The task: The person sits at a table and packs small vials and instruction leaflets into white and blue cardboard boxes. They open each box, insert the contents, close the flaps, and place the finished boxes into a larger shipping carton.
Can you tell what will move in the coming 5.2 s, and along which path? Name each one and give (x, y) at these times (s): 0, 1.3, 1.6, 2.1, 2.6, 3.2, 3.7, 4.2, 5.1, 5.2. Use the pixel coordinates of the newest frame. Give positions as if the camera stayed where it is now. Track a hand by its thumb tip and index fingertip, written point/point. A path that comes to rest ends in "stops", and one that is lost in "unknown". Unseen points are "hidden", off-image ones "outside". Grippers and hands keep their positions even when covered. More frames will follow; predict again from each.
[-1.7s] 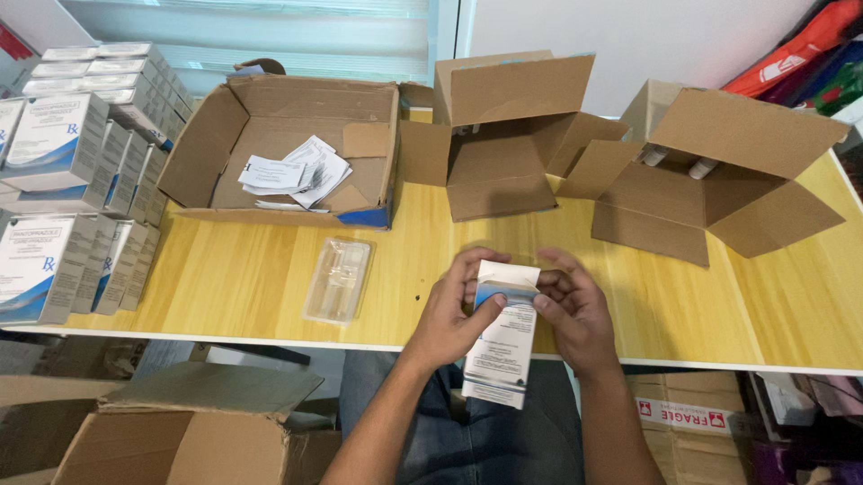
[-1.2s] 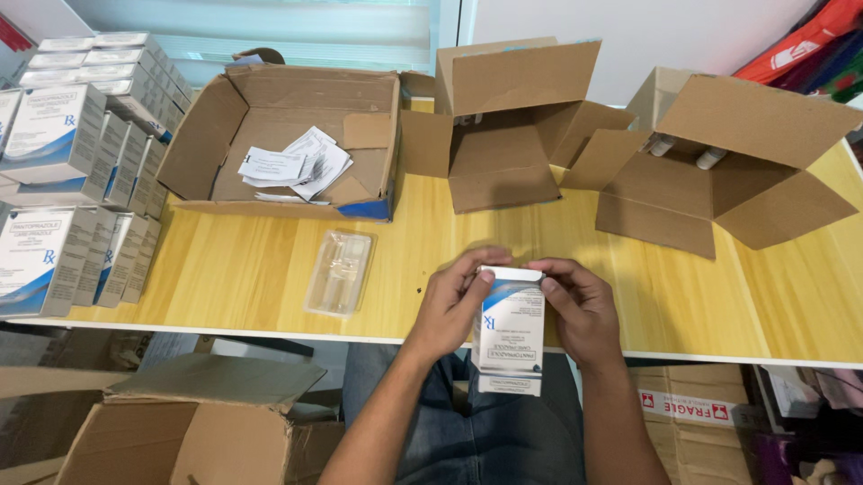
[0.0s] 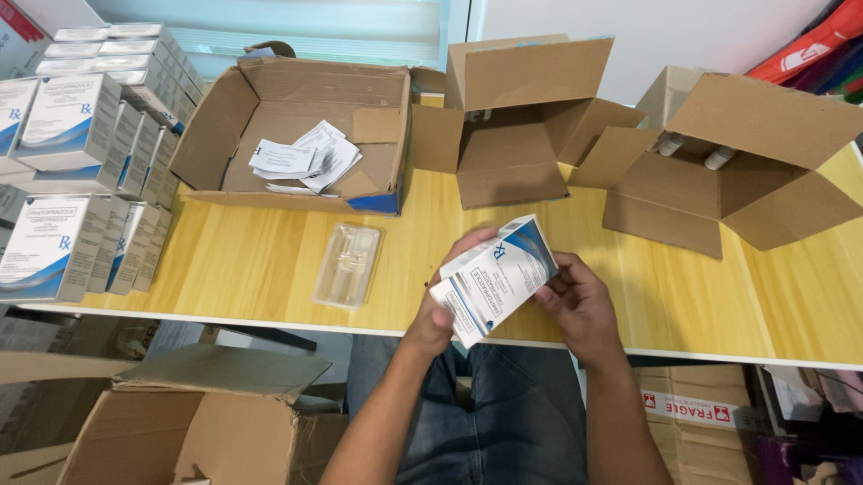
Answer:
white and blue medicine box: (496, 279) (492, 254) (500, 256) (527, 278) (543, 258) (527, 257) (506, 284) stops
clear plastic tray: (348, 265) (348, 265) (348, 265) (348, 265) (348, 265) (348, 265) (348, 265) (348, 265) (418, 302) (426, 323)
left hand: (435, 319)/(491, 231) (496, 286)/(497, 256) (499, 297)/(507, 263) (497, 308)/(515, 300) (524, 312)/(514, 240) (522, 305)/(497, 236) (482, 299)/(475, 267) (491, 334)/(471, 265) (426, 355)/(378, 300) (439, 377)/(392, 313)
right hand: (535, 290)/(536, 263) (539, 302)/(545, 291) (537, 310)/(553, 273) (511, 350)/(562, 241) (517, 314)/(589, 226) (519, 311)/(558, 237) (531, 293)/(542, 262) (523, 296)/(533, 295) (471, 345)/(466, 327) (454, 365)/(447, 348)

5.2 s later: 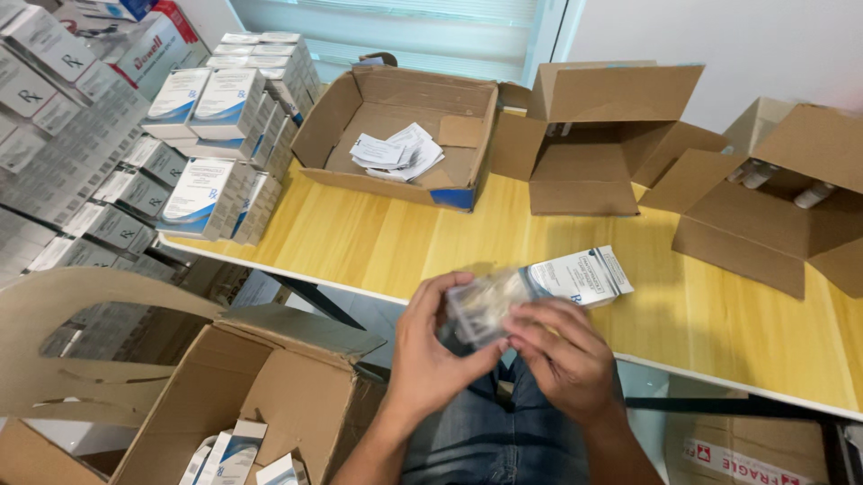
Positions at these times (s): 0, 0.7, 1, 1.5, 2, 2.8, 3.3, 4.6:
clear plastic tray: (489, 306) (497, 343) (508, 337) (458, 271) (423, 235) stops
clear plastic tray: hidden (507, 361) (517, 345) (657, 330) (644, 269) (580, 270) (578, 270) (572, 269)
left hand: (501, 343)/(467, 280) (510, 365)/(494, 306) (528, 368)/(501, 308) (456, 300)/(405, 247) (446, 262)/(412, 228) (578, 336)/(560, 232) (577, 314)/(559, 240) (566, 311)/(555, 247)
right hand: (514, 340)/(511, 321) (518, 371)/(513, 359) (536, 368)/(538, 359) (702, 351)/(678, 340) (648, 289)/(652, 281) (596, 280)/(610, 246) (771, 233)/(778, 217) (696, 264)/(682, 254)

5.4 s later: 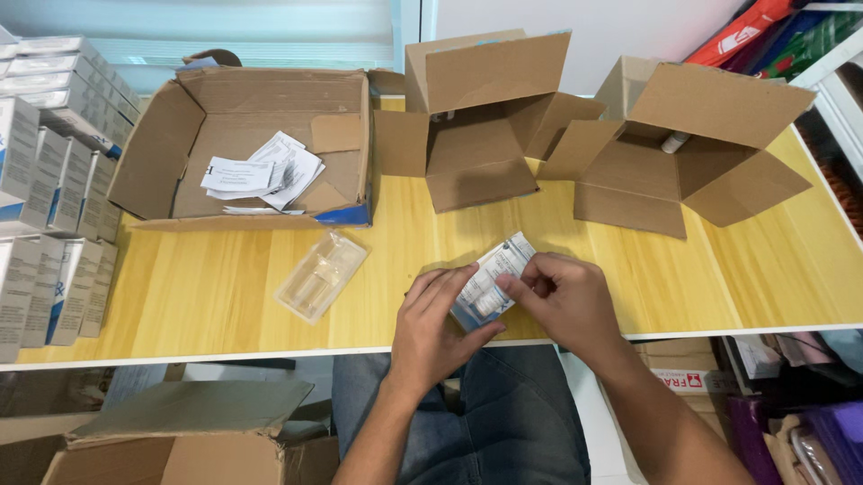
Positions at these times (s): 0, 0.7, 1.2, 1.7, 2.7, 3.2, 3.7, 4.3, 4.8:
white and blue medicine box: (489, 284) (488, 282) (484, 282) (495, 287) (494, 287) (485, 288) (489, 290) (493, 298) (479, 315)
small glass vial with blue cap: (491, 296) (483, 296) (482, 295) (481, 294) (481, 294) (481, 294) (481, 294) (479, 309) (468, 308)
small glass ampoule with white label: hidden hidden hidden hidden (463, 163) (482, 264) (473, 276) (477, 287) (462, 289)
left hand: (498, 327)/(474, 265) (488, 322)/(467, 266) (489, 323)/(469, 264) (487, 318)/(463, 265) (484, 319)/(456, 265) (483, 319)/(457, 267) (487, 320)/(458, 267) (481, 328)/(460, 286) (371, 266)/(358, 234)
right hand: (502, 281)/(527, 291) (487, 323)/(488, 308) (486, 323)/(480, 294) (452, 126)/(460, 111) (471, 150)/(472, 135) (497, 262)/(504, 233) (494, 261)/(496, 241) (499, 277)/(511, 253) (478, 294)/(484, 276)

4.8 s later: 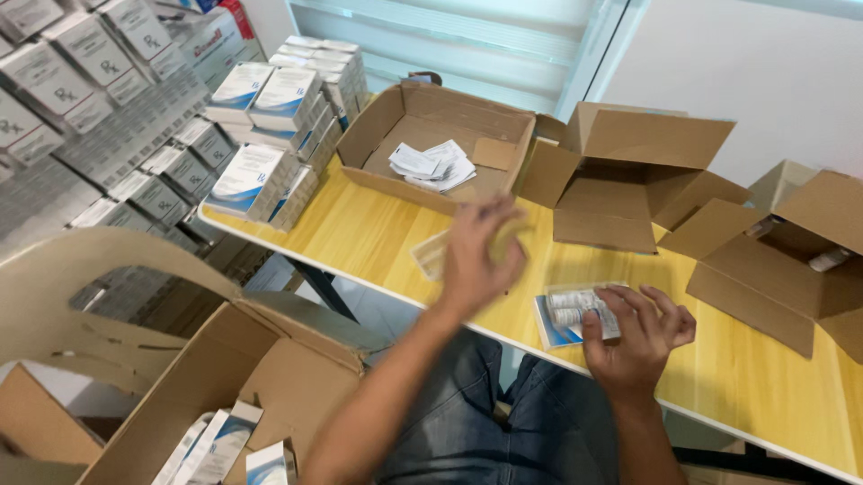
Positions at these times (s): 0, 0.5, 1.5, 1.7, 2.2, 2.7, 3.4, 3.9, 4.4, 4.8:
white and blue medicine box: (566, 323) (566, 323) (566, 323) (566, 323) (566, 323) (566, 323) (606, 331) (596, 316) (579, 330) (552, 316)
clear plastic tray: (583, 309) (584, 313) (603, 309) (596, 304) (597, 318) (600, 322) (681, 335) (673, 364) (661, 366) (655, 360)
folded white instruction leaflet: hidden (415, 163) (605, 308) (596, 304) (599, 317) (597, 321) (685, 330) (682, 360) (669, 361) (658, 355)
left hand: (511, 245)/(515, 215) (423, 198)/(433, 191) (578, 333)/(588, 315) (577, 333)/(582, 321) (568, 333)/(578, 294) (567, 331)/(581, 300) (580, 353)/(580, 284) (586, 346)/(580, 289) (574, 297)/(559, 304) (626, 357)/(621, 325)
right hand: (586, 310)/(597, 297) (588, 313)/(594, 302) (617, 329)/(615, 307) (616, 324)/(618, 305) (622, 334)/(641, 293) (606, 346)/(600, 304) (667, 347)/(676, 321) (668, 381)/(671, 354) (659, 387)/(659, 355) (657, 377)/(653, 350)

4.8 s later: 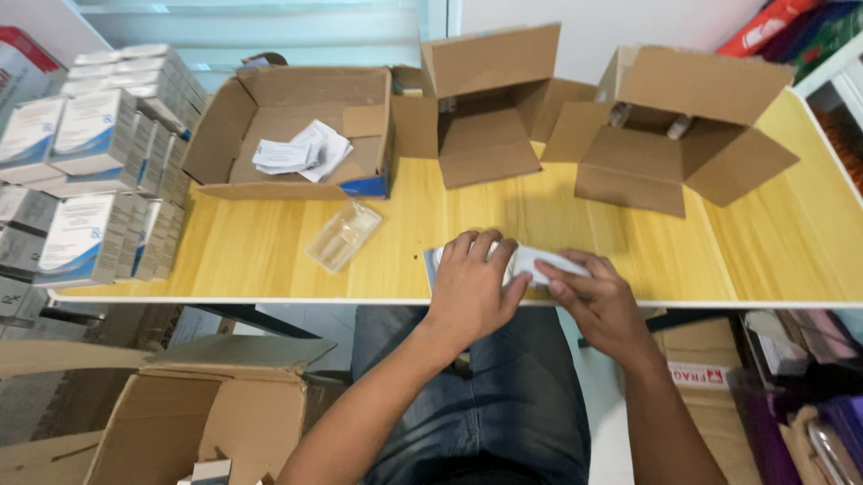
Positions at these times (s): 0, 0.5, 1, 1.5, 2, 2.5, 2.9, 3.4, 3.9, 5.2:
white and blue medicine box: (448, 267) (473, 265) (474, 270) (470, 269) (469, 268) (461, 269) (461, 270) (462, 264) (458, 266) (468, 267)
clear plastic tray: (547, 271) (550, 266) (543, 280) (537, 280) (523, 281) hidden hidden hidden hidden hidden
folded white instruction leaflet: (549, 265) (552, 261) (545, 274) (540, 273) (523, 277) (516, 265) (522, 267) (522, 266) (501, 275) (500, 275)
left hand: (521, 279)/(509, 252) (512, 284)/(509, 252) (510, 303)/(511, 249) (513, 307)/(514, 250) (505, 307)/(512, 248) (490, 309)/(501, 242) (491, 308)/(499, 261) (494, 302)/(495, 298) (494, 305)/(498, 300) (497, 304)/(504, 267)
right hand: (553, 285)/(544, 263) (543, 285)/(540, 261) (546, 299)/(532, 276) (538, 300)/(522, 277) (509, 297)/(518, 257) (523, 292)/(530, 247) (537, 293)/(542, 250) (530, 290)/(533, 252) (511, 295)/(517, 244) (510, 289)/(514, 263)

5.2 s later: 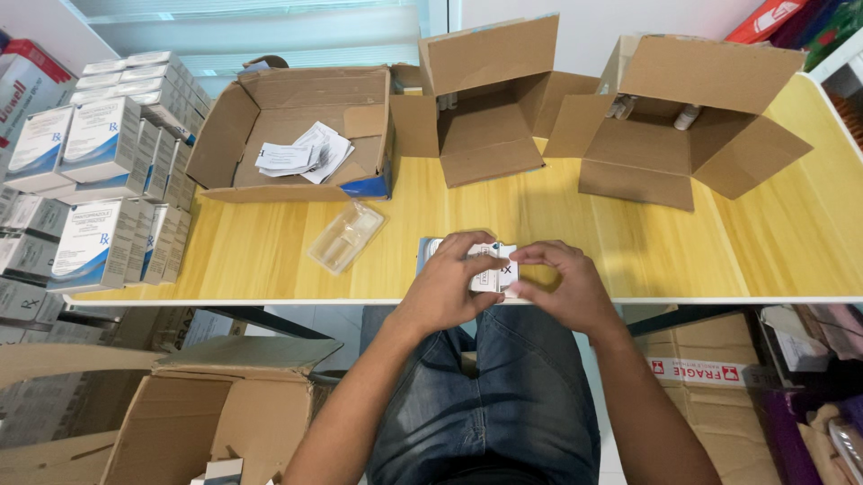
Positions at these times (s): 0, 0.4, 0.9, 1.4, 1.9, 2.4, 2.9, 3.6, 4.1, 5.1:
left hand: (498, 301)/(505, 263) (498, 300)/(499, 246) (506, 295)/(503, 241) (514, 285)/(507, 236) (516, 287)/(506, 241) (516, 287)/(507, 245) (520, 283)/(505, 243) (517, 288)/(514, 234) (518, 289)/(524, 238) (520, 286)/(519, 231)
right hand: (512, 285)/(516, 258) (516, 269)/(519, 246) (512, 263)/(517, 245) (516, 264)/(523, 250) (519, 265)/(529, 246) (518, 270)/(519, 257) (523, 272)/(514, 259) (522, 280)/(533, 243) (536, 278)/(546, 240) (527, 271)/(529, 244)

